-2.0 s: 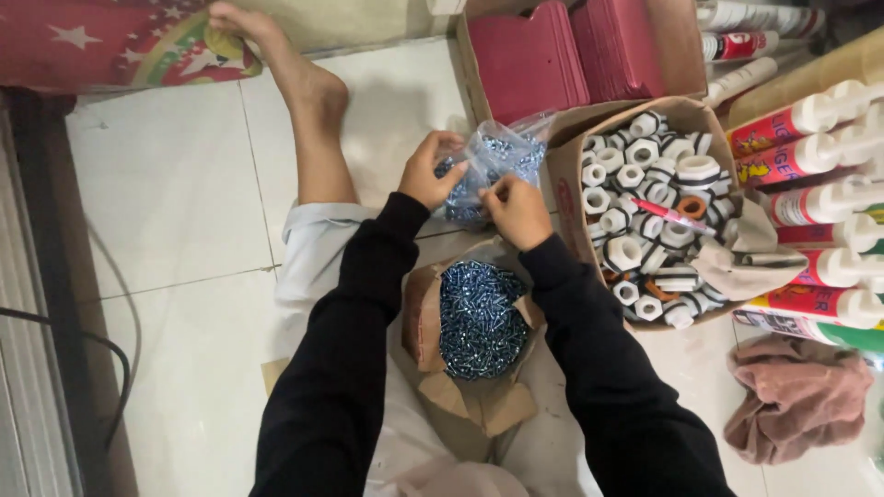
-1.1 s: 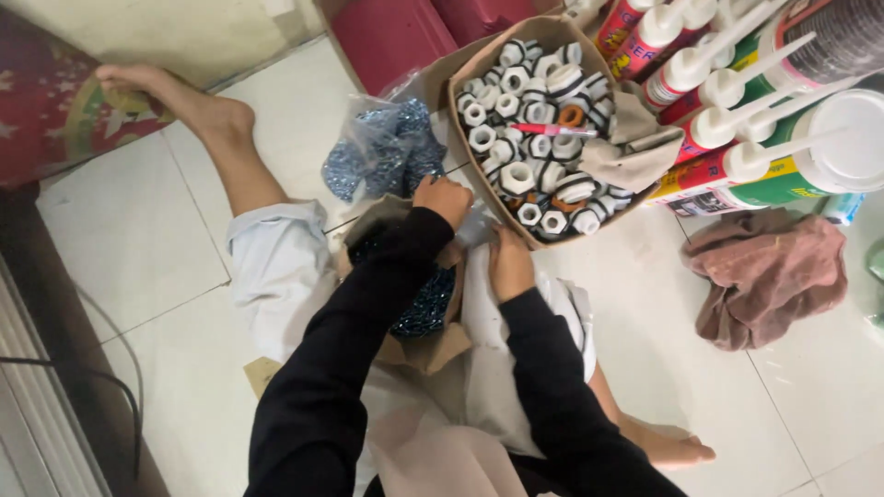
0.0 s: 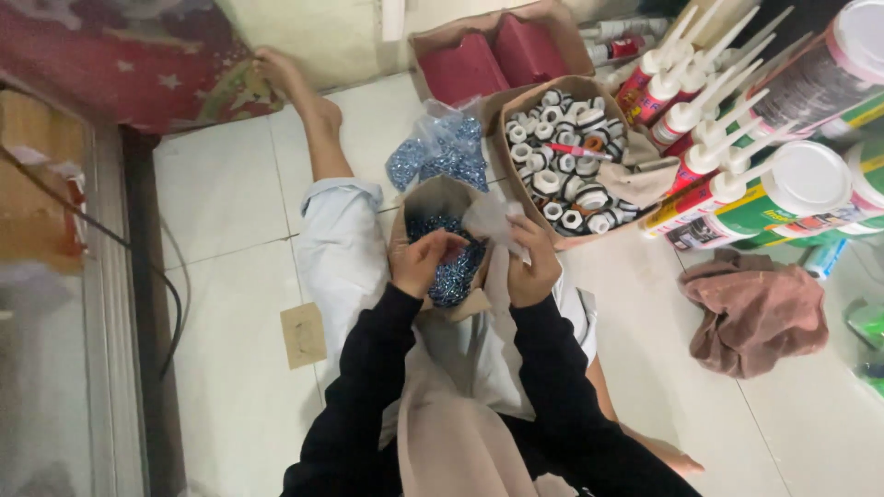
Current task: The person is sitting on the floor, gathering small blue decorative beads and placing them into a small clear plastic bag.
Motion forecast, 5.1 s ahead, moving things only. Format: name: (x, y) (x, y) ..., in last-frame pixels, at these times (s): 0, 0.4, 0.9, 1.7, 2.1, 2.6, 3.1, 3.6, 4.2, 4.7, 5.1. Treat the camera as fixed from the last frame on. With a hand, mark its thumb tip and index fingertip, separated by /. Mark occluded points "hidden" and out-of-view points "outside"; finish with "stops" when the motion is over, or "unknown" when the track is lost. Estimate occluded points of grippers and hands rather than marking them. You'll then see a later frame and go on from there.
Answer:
small clear plastic bag: (493, 221) (442, 259) (430, 279) (456, 285) (445, 281) (456, 269) (447, 258) (439, 265) (440, 261) (405, 208) (421, 220)
left hand: (442, 231)/(462, 240) (423, 278)/(413, 247) (407, 292)/(429, 288) (440, 287)/(441, 285) (448, 287)/(443, 276) (432, 271)/(437, 278) (444, 284)/(430, 268) (436, 285)/(415, 251) (435, 268)/(437, 250) (388, 222)/(390, 207) (421, 241)/(416, 211)
right hand: (517, 237)/(506, 232) (465, 315)/(448, 326) (465, 271)/(457, 282) (456, 287)/(456, 285) (449, 284)/(453, 276) (467, 270)/(463, 271) (462, 258)/(458, 252) (451, 284)/(457, 282) (448, 271)/(446, 246) (433, 265)/(430, 247) (424, 272)/(426, 262)

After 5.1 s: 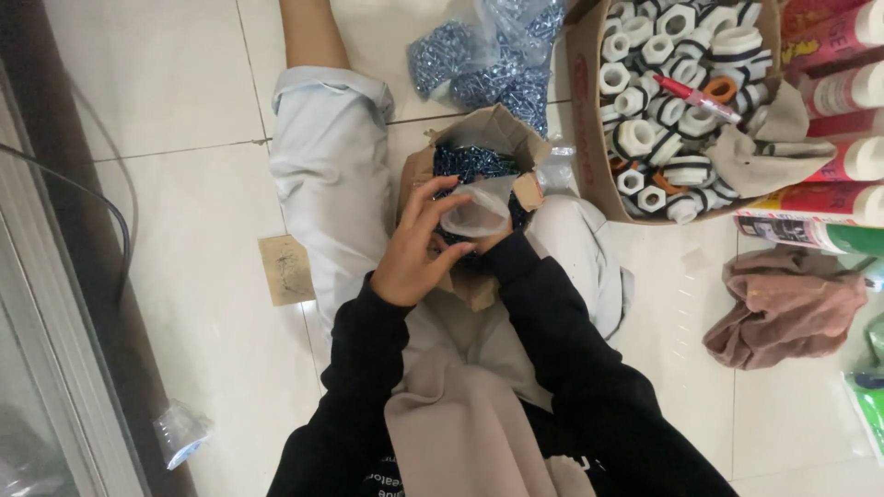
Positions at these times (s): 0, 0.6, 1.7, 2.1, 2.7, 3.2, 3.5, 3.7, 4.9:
small clear plastic bag: (477, 210) (461, 208) (469, 234) (465, 240) (465, 239) (470, 229) (467, 232) (468, 228) (475, 230)
handful of blue beads: hidden (479, 257) (519, 238) (513, 252) (511, 256) (519, 229) (521, 241) (512, 245) (514, 246)
left hand: (469, 239)/(471, 196) (445, 211)/(449, 210) (469, 249)/(470, 246) (471, 252)/(468, 250) (479, 257)/(469, 258) (477, 249)/(476, 248) (470, 244)/(478, 242) (472, 241)/(469, 236) (475, 241)/(469, 234)
right hand: (446, 219)/(449, 202) (484, 235)/(464, 233) (496, 225)/(490, 223) (487, 240)/(479, 232) (484, 247)/(475, 228) (515, 227)/(502, 208) (500, 233)/(489, 223) (486, 237)/(477, 217) (488, 238)/(476, 225)

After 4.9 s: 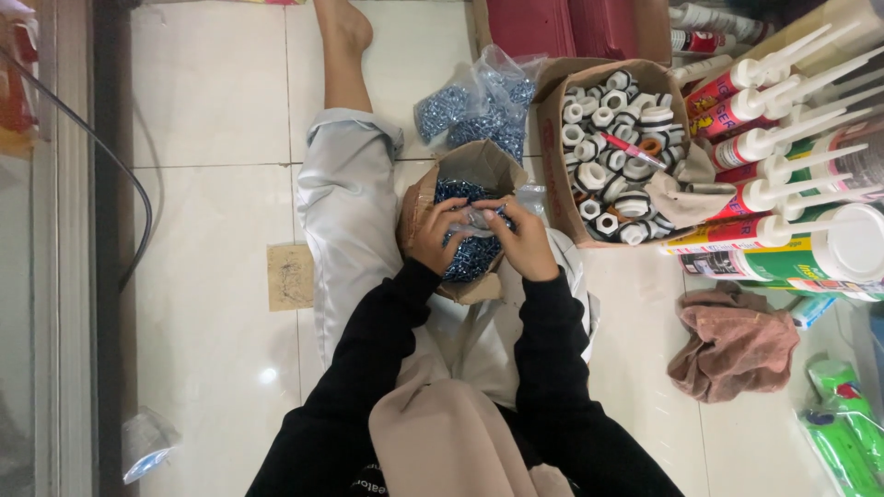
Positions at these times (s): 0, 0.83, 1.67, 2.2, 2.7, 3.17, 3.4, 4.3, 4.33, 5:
handful of blue beads: (506, 218) (509, 207) hidden hidden hidden (524, 208) (520, 219) (529, 217) (530, 216) (508, 235)
left hand: (472, 229)/(467, 222) (479, 238)/(474, 192) (478, 238)/(470, 208) (480, 237)/(470, 207) (481, 239)/(473, 207) (481, 238)/(471, 205) (479, 240)/(471, 207) stops
right hand: (485, 211)/(476, 202) (495, 204)/(495, 201) (490, 221)/(488, 192) (506, 205)/(496, 205) (495, 210)/(486, 195) (511, 209)/(506, 181) (516, 214)/(505, 193) (497, 213)/(506, 207) (496, 213)/(504, 207) (502, 213)/(497, 197)

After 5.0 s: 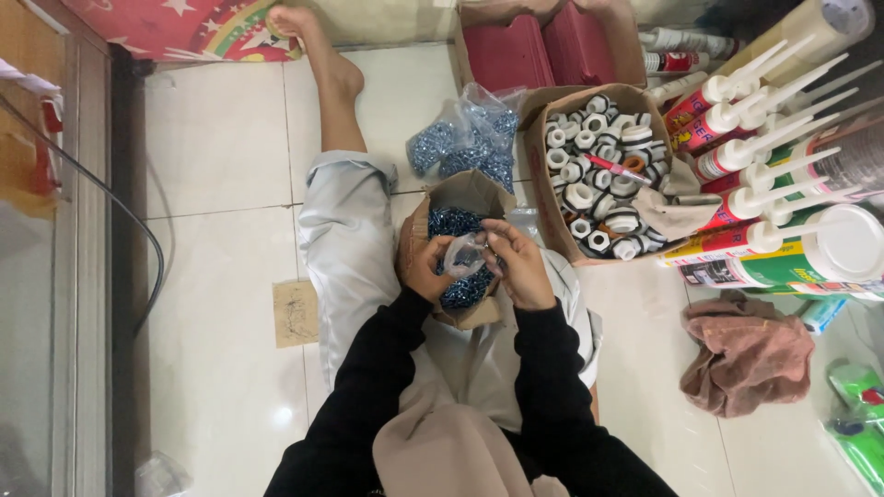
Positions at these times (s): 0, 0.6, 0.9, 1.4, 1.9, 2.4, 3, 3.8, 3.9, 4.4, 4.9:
handful of blue beads: (497, 258) hidden hidden hidden (503, 230) hidden hidden hidden hidden hidden hidden
right hand: (490, 238)/(484, 223) (485, 230)/(472, 223) (493, 227)/(491, 227) (485, 228)/(474, 220) (492, 230)/(497, 217) (468, 234)/(463, 230) (472, 239)/(463, 234) (476, 240)/(458, 235) (473, 242)/(454, 236) (475, 242)/(457, 235) (501, 229)/(493, 212)

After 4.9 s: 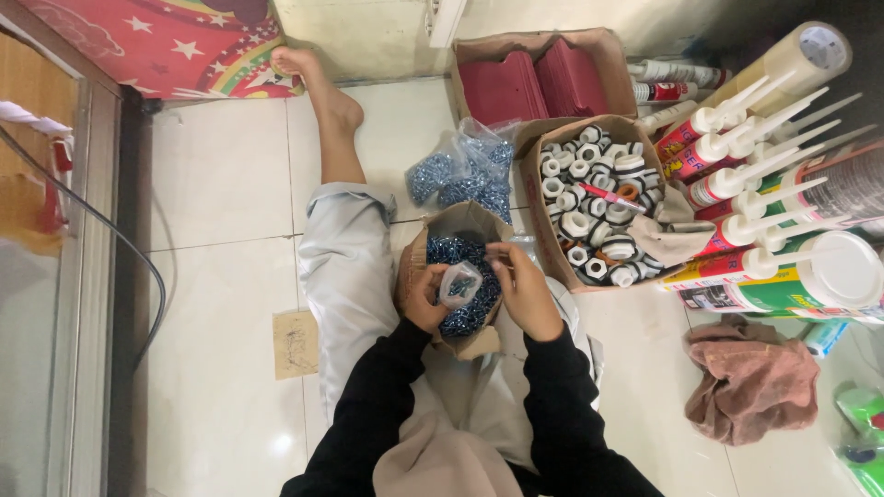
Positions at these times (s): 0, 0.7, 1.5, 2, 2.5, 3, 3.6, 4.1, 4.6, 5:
small clear plastic bag: (460, 284) (445, 282) stops
handful of blue beads: hidden hidden hidden (469, 317) (473, 300) (483, 290) (473, 285) (482, 278) (474, 285) (482, 282)
left hand: (464, 299)/(450, 268) (453, 294)/(433, 265) (454, 295)/(439, 266) (452, 285)/(434, 258) (452, 286)/(435, 256) (457, 289)/(440, 260) stops
right hand: (497, 261)/(488, 244) (434, 297)/(447, 291) (430, 317)/(435, 303) (458, 304)/(451, 302) (476, 287)/(460, 281) (484, 266)/(475, 274) (441, 282)/(440, 273) (453, 270)/(451, 267) (443, 281)/(434, 271) (452, 276)/(448, 265)

